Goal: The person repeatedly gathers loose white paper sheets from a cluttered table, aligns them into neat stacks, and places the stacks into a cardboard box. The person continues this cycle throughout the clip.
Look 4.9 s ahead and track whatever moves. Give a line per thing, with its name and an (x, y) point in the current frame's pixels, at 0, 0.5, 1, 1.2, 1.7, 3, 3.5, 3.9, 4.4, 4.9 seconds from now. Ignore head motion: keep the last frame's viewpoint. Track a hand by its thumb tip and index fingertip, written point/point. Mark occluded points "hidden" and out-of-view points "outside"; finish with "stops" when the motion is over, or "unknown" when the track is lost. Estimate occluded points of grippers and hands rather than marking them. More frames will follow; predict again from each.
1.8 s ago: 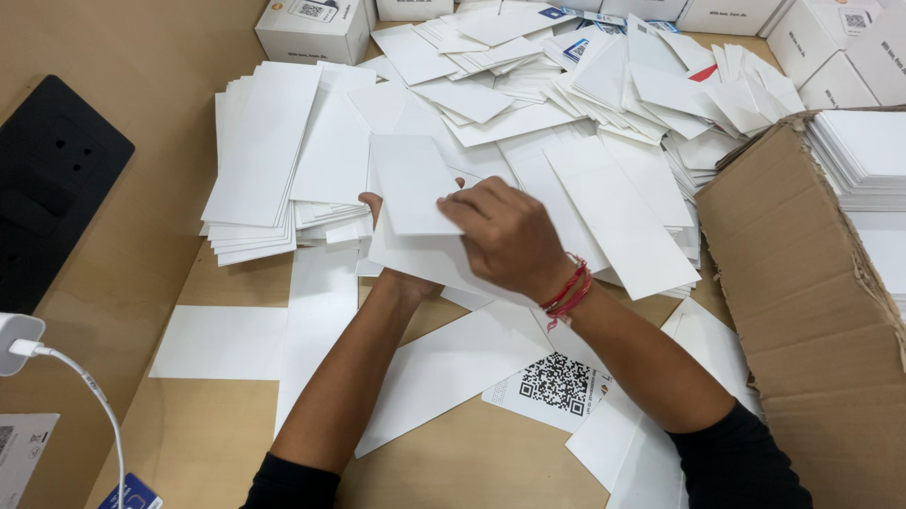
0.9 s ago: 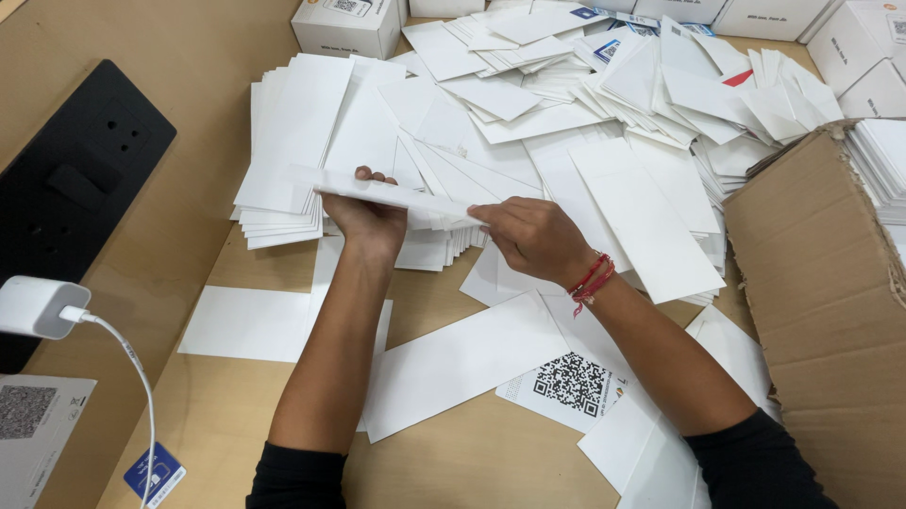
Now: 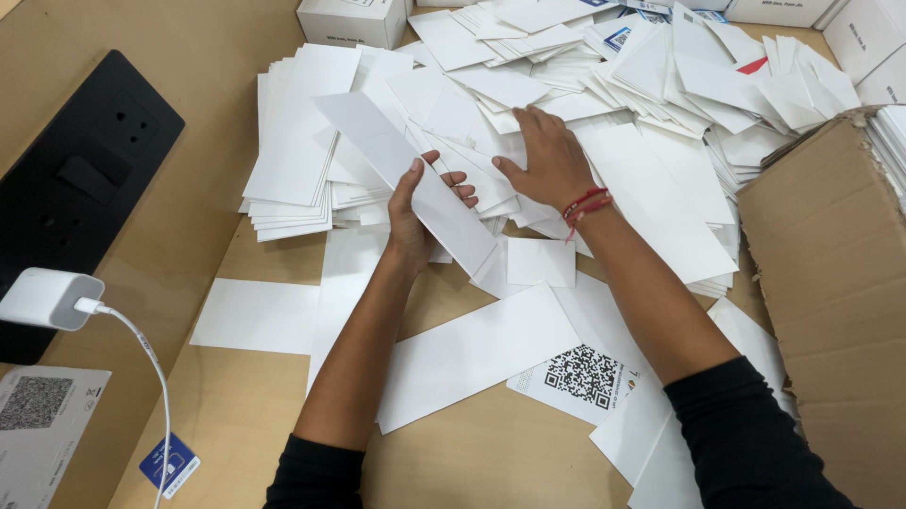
stack of long white sheets: (406, 184) (414, 187) (420, 186) (427, 190) (445, 203) (432, 211) (423, 216) (435, 221) (449, 221) (452, 222)
long white sheet: (517, 130) (493, 102) (489, 103) (492, 126) (456, 190) (432, 193) hidden hidden hidden hidden
long white sheet: hidden hidden hidden (613, 162) (613, 162) (613, 162) (569, 165) hidden hidden hidden
long off-white sheet: (660, 202) (660, 202) (660, 202) (660, 202) (660, 202) (660, 202) (660, 202) (660, 202) (640, 234) (654, 241)
left hand: (419, 163)/(438, 154) (427, 164)/(445, 160) (435, 163)/(448, 163) (437, 162)/(452, 165) (406, 190)/(450, 169) (437, 204)/(458, 160) (393, 179)/(448, 170) (417, 186)/(456, 171) (437, 187)/(468, 174) (444, 188)/(476, 175)
right hand: (497, 161)/(518, 111) (511, 133)/(507, 109) (550, 147)/(539, 135) (553, 166)/(540, 153) (540, 248)/(517, 232) (528, 277)/(495, 237) (594, 220)/(564, 186) (541, 257)/(550, 194) (574, 259)/(612, 191) (608, 267)/(625, 195)

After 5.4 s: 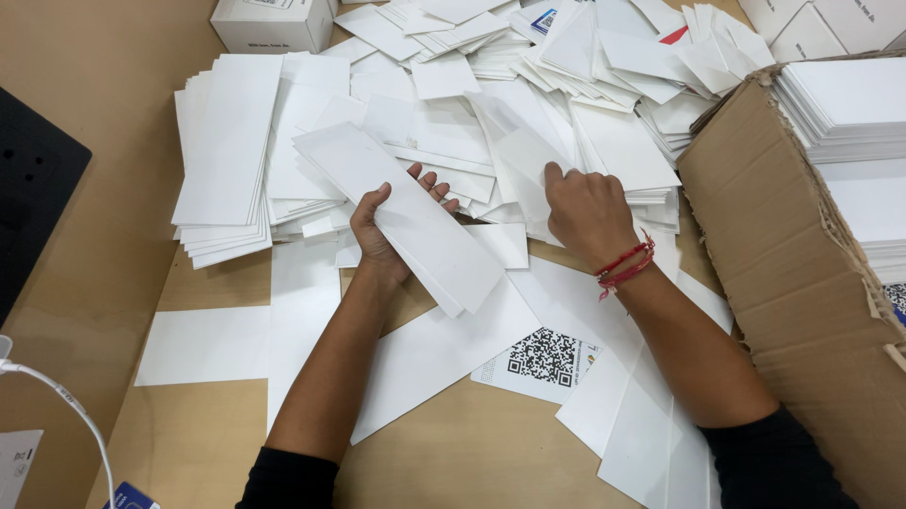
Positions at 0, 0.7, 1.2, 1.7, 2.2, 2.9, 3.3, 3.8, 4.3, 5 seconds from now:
stack of long white sheets: (399, 216) (398, 216) (428, 218) (400, 204) (463, 209) (465, 182) (469, 182) (468, 184) (467, 176) (560, 128)
long off-white sheet: (545, 184) (457, 235) (457, 224) hidden hidden hidden hidden hidden hidden hidden
left hand: (386, 188)/(418, 166) (381, 191)/(405, 171) (390, 193)/(434, 172) (354, 171)/(371, 158) (456, 200)/(465, 180) (359, 165)/(377, 186) (380, 165)/(388, 162) (418, 193)/(385, 166) (420, 197)/(382, 155) (526, 211)/(455, 89)
right hand: (568, 196)/(563, 185) (460, 275)/(444, 230) (454, 249)/(470, 214) (529, 224)/(507, 215) (556, 178)/(572, 152) (584, 153)/(543, 167) (566, 156)/(552, 150) (511, 190)/(542, 157) (512, 192)/(544, 146) (674, 174)/(673, 58)

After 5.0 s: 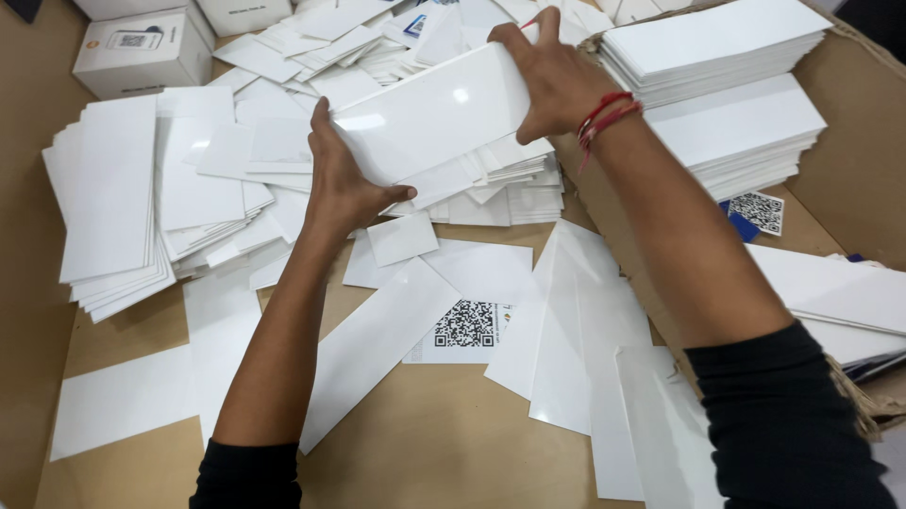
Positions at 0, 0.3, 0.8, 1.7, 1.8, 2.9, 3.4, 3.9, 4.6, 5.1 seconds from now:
stack of long white sheets: (429, 116) (582, 73) (772, 106) (759, 109) (758, 105) (719, 124) stops
second stack of long white sheets: (503, 153) (503, 153) (503, 153) (503, 153) (503, 153) (503, 153) (485, 132) (442, 133) (362, 194) (354, 193)
left hand: (415, 194)/(320, 95) (519, 151)/(478, 59) (696, 163)/(677, 92) (681, 134)/(693, 126) (683, 152)/(682, 127) (440, 224)/(417, 181) (440, 221)/(407, 175) (434, 221)/(403, 179) (344, 185)/(346, 163) (352, 180)/(342, 161)
right hand: (534, 138)/(502, 39) (696, 107)/(687, 13) (864, 145)/(859, 47) (833, 122)/(833, 110) (830, 126)/(834, 107) (466, 153)/(508, 136) (474, 173)/(508, 141) (468, 163)/(478, 146) (422, 234)/(412, 199) (425, 228)/(412, 201)

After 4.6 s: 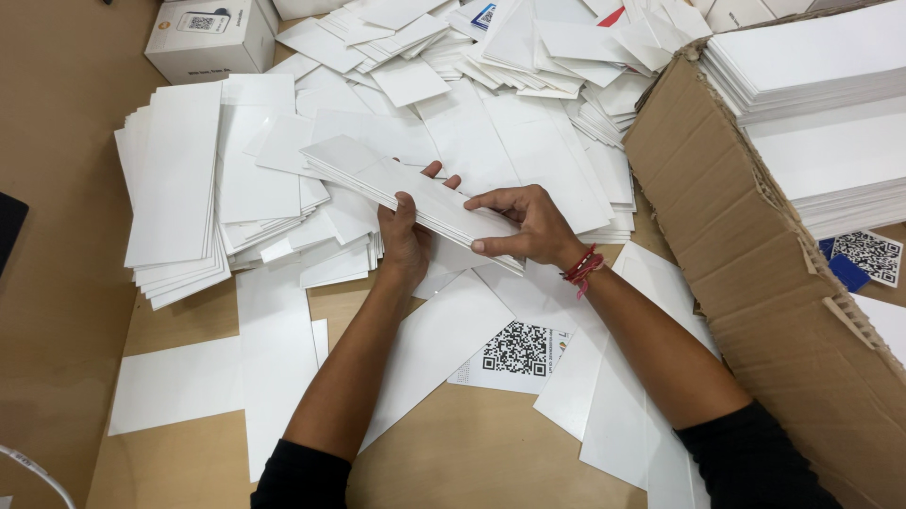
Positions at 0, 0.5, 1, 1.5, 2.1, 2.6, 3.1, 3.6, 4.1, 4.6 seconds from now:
second stack of long white sheets: (418, 201) (409, 199) (388, 201) (425, 175) (434, 190) (434, 186) (441, 185) (445, 181) (529, 96) (786, 67)
left hand: (401, 193)/(402, 165) (409, 187)/(397, 161) (382, 191)/(386, 163) (347, 177)/(295, 185) (358, 183)/(342, 178) (383, 191)/(346, 168) (416, 207)/(354, 170) (423, 204)/(359, 166) (502, 177)/(427, 82) (680, 138)/(670, 20)
right hand: (478, 249)/(469, 209) (481, 242)/(468, 211) (467, 286)/(447, 211) (494, 182)/(502, 171) (487, 197)/(508, 148) (486, 202)/(504, 142) (490, 199)/(512, 144) (500, 198)/(521, 125) (629, 129)/(632, 12) outside

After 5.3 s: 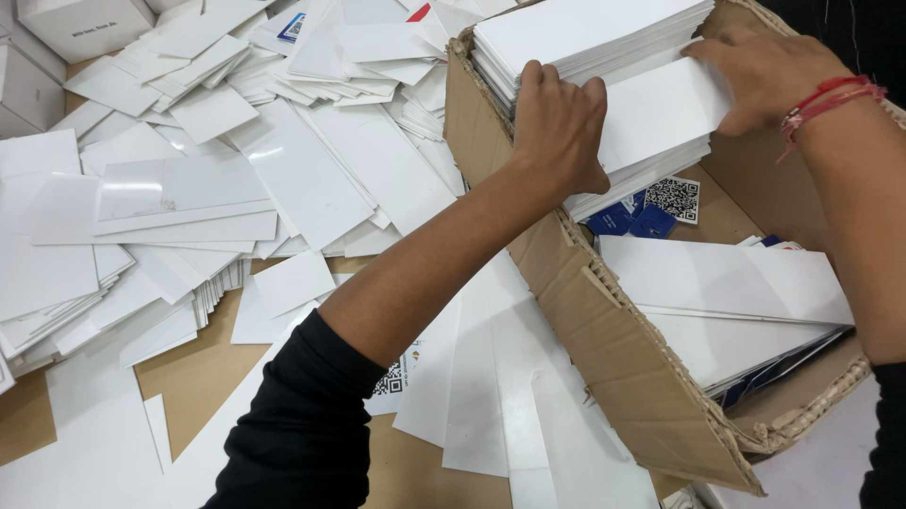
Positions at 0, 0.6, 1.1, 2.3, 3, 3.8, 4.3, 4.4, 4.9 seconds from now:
second stack of long white sheets: (648, 116) (650, 106) (642, 101) (523, 142) stops
third stack of long white sheets: (300, 173) (300, 173) (300, 173) (300, 173) (300, 177) (258, 170) (166, 263) (172, 269) (189, 277)
smudged glossy white sheets: (184, 191) (184, 191) (184, 191) (184, 191) (184, 191) (184, 191) (184, 191) (184, 191) (207, 199)
left hand: (580, 179)/(570, 127) (571, 151)/(580, 135) (595, 165)/(573, 134) (287, 273)/(263, 248) (279, 283)/(255, 253) (251, 265)/(241, 237) (148, 268)/(210, 232) (131, 273)/(195, 233) (128, 271)/(193, 235)
right hand: (732, 135)/(699, 51) (724, 123)/(710, 67) (722, 116)/(709, 68) (317, 207)/(359, 161) (319, 251)/(320, 194) (303, 228)/(300, 218) (215, 335)/(194, 282) (206, 302)/(208, 265) (276, 273)/(272, 214)

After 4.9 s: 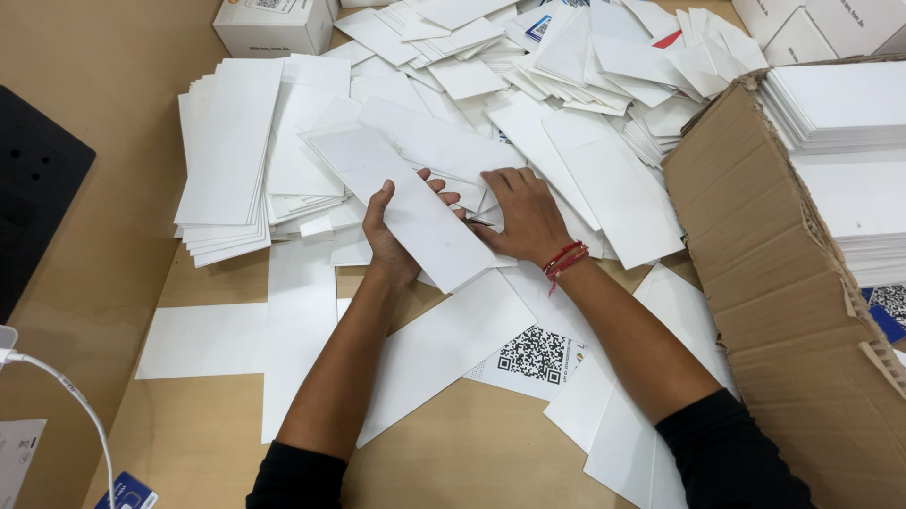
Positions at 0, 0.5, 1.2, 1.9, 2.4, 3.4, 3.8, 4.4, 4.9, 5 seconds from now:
third stack of long white sheets: (399, 206) (399, 207) (397, 205) (400, 203) (401, 205) (386, 206) (347, 202) (400, 200) (467, 180) (465, 178)
smudged glossy white sheets: (442, 144) (440, 163) (444, 160) (445, 155) (451, 158) (393, 197) hidden hidden hidden hidden
left hand: (388, 184)/(427, 172) (388, 184)/(429, 172) (392, 187)/(430, 174) (396, 187)/(435, 174) (399, 189)/(438, 174) (401, 189)/(420, 170) (364, 184)/(353, 160) (396, 191)/(405, 170) (346, 176)/(342, 167) (343, 175)/(361, 174)
right hand: (475, 230)/(488, 177) (463, 224)/(478, 170) (474, 235)/(485, 175) (464, 232)/(490, 169) (459, 227)/(494, 166) (447, 264)/(444, 214) (462, 259)/(478, 175) (485, 205)/(498, 176) (571, 144)/(556, 155) (570, 143)/(547, 161)

